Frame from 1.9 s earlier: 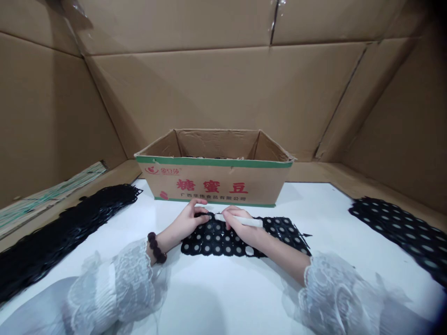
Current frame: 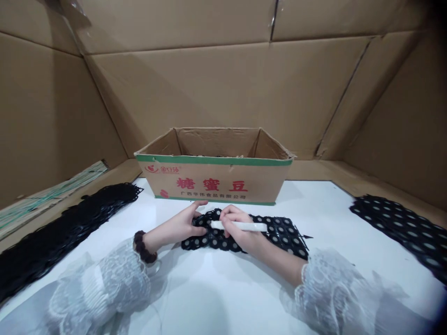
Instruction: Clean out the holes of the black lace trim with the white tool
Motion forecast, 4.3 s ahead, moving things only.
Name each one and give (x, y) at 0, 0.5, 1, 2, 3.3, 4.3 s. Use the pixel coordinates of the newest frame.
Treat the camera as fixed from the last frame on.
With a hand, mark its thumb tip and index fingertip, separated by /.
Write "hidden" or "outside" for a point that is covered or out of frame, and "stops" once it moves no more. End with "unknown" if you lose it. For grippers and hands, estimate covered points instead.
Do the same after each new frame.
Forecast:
white pen-shaped tool: (238, 226) (235, 226) (235, 225) (230, 233) (236, 215) (231, 215)
black lace trim strip: (242, 234) (241, 234) (240, 234) (237, 231) (232, 232) (232, 232)
left hand: (207, 230)/(209, 204) (206, 231)/(208, 210) (207, 231)/(207, 211) (199, 237)/(205, 211) (200, 215)/(198, 216) (208, 214)/(207, 204)
right hand: (225, 215)/(229, 234) (223, 226)/(228, 241) (221, 223)/(227, 240) (217, 231)/(222, 249) (225, 205)/(230, 224) (220, 208)/(226, 221)

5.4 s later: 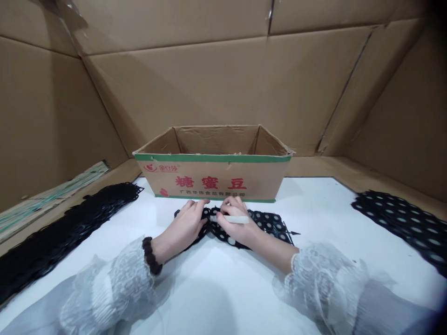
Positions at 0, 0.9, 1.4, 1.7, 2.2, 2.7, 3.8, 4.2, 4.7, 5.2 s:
white pen-shaped tool: (230, 219) (232, 201) (228, 207) (223, 209) (226, 209) (221, 212) (231, 213) (227, 216) (229, 210) (228, 211)
left hand: (205, 218)/(209, 206) (196, 230)/(199, 226) (192, 226)/(197, 226) (194, 226)/(197, 228) (196, 235)/(194, 235) (197, 232)/(192, 237) (205, 233)/(199, 240) (204, 232)/(198, 239) (196, 233)/(203, 228) (199, 229)/(204, 230)
right hand: (217, 213)/(221, 221) (216, 200)/(218, 207) (216, 210)/(220, 210) (211, 214)/(216, 214) (213, 211)/(220, 213) (209, 219)/(214, 220) (220, 220)/(224, 220) (217, 223)/(222, 224) (218, 214)/(224, 216) (219, 216)/(224, 218)

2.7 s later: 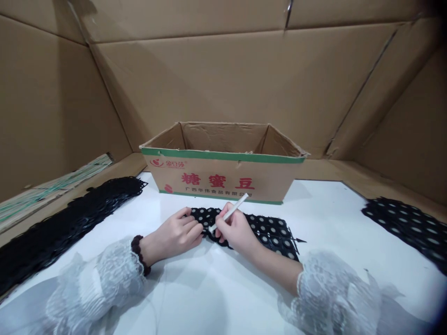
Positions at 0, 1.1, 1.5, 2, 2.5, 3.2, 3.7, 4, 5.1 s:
white pen-shaped tool: (229, 212) (239, 214) (235, 216) (237, 210) (235, 211) (235, 209) (238, 210) (238, 209) (237, 219)
left hand: (204, 231)/(198, 236) (212, 233)/(205, 240) (210, 231)/(205, 238) (202, 231)/(209, 227) (205, 228)/(210, 228) (204, 228)/(209, 230) (202, 233)/(211, 229) (206, 229)/(209, 230) (212, 214)/(212, 213)
right hand: (216, 218)/(221, 220) (227, 219)/(232, 220) (225, 222)/(230, 224) (226, 213)/(232, 216) (226, 216)/(231, 218) (226, 215)/(229, 216) (226, 214)/(230, 216) (227, 212)/(230, 214) (224, 212)/(227, 221)

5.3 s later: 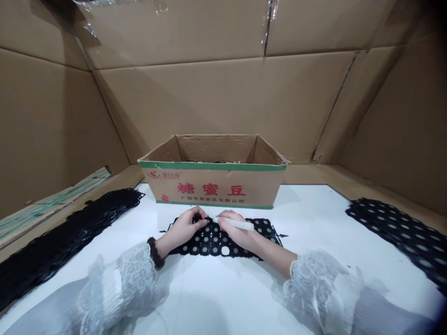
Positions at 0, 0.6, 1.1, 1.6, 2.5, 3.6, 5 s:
white pen-shaped tool: (233, 222) (229, 225) (237, 221) (231, 226) (242, 217) (241, 223) (242, 242)
left hand: (206, 220)/(205, 220) (209, 221)/(203, 210) (210, 226)/(208, 208) (209, 228)/(207, 212) (214, 220)/(215, 207) (217, 229)/(220, 210) (210, 234)/(219, 213)
right hand: (220, 218)/(224, 230) (217, 221)/(223, 229) (226, 225)/(228, 233) (219, 226)/(224, 235) (230, 219)/(234, 228) (228, 224)/(234, 234) (225, 239)/(236, 248)

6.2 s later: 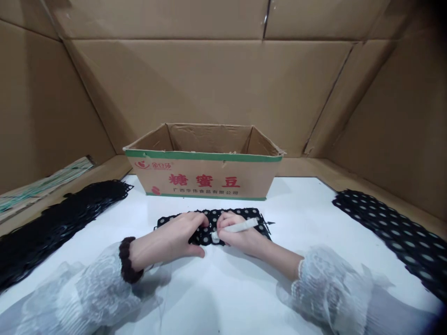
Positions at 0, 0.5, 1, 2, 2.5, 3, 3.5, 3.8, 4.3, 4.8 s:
white pen-shaped tool: (235, 228) (227, 215) (230, 216) (239, 210) (240, 209) (240, 210) (235, 212) (235, 213) (237, 209) (237, 208)
left hand: (201, 247)/(207, 227) (207, 238)/(201, 238) (202, 234)/(200, 237) (204, 231)/(207, 233) (204, 229)/(207, 228) (206, 228)/(207, 228) (212, 226)/(210, 227) (211, 231)/(209, 223) (194, 216)/(186, 216) (210, 212)/(218, 205)
right hand: (221, 234)/(227, 242) (215, 219)/(218, 221) (222, 219)/(230, 215) (232, 213)/(237, 211) (232, 211)/(239, 210) (231, 212)/(238, 211) (229, 215)/(233, 213) (230, 209)/(236, 210) (226, 206)/(232, 214) (229, 204)/(230, 217)

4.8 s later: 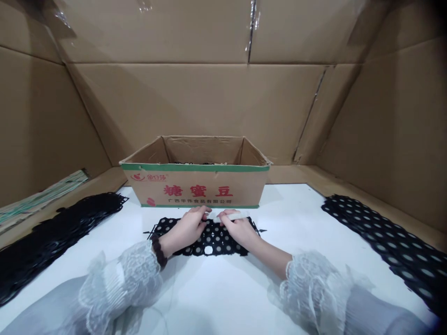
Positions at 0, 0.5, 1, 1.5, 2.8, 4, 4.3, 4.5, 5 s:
white pen-shaped tool: (230, 217) (231, 218) (228, 223) (236, 221) (234, 229) (237, 226) (240, 221) (242, 218) (243, 217)
left hand: (205, 221)/(212, 214) (206, 221)/(210, 206) (205, 223)/(210, 208) (207, 227)/(212, 208) (208, 239)/(216, 211) (215, 231)/(217, 220) (213, 231)/(217, 220) (205, 235)/(216, 220) (214, 226)/(216, 214)
right hand: (222, 213)/(224, 225) (220, 214)/(223, 226) (215, 220)/(220, 226) (224, 222)/(229, 229) (217, 225)/(223, 235) (221, 226)/(226, 236) (226, 222)/(230, 233) (229, 219)/(224, 226) (229, 216)/(229, 228)

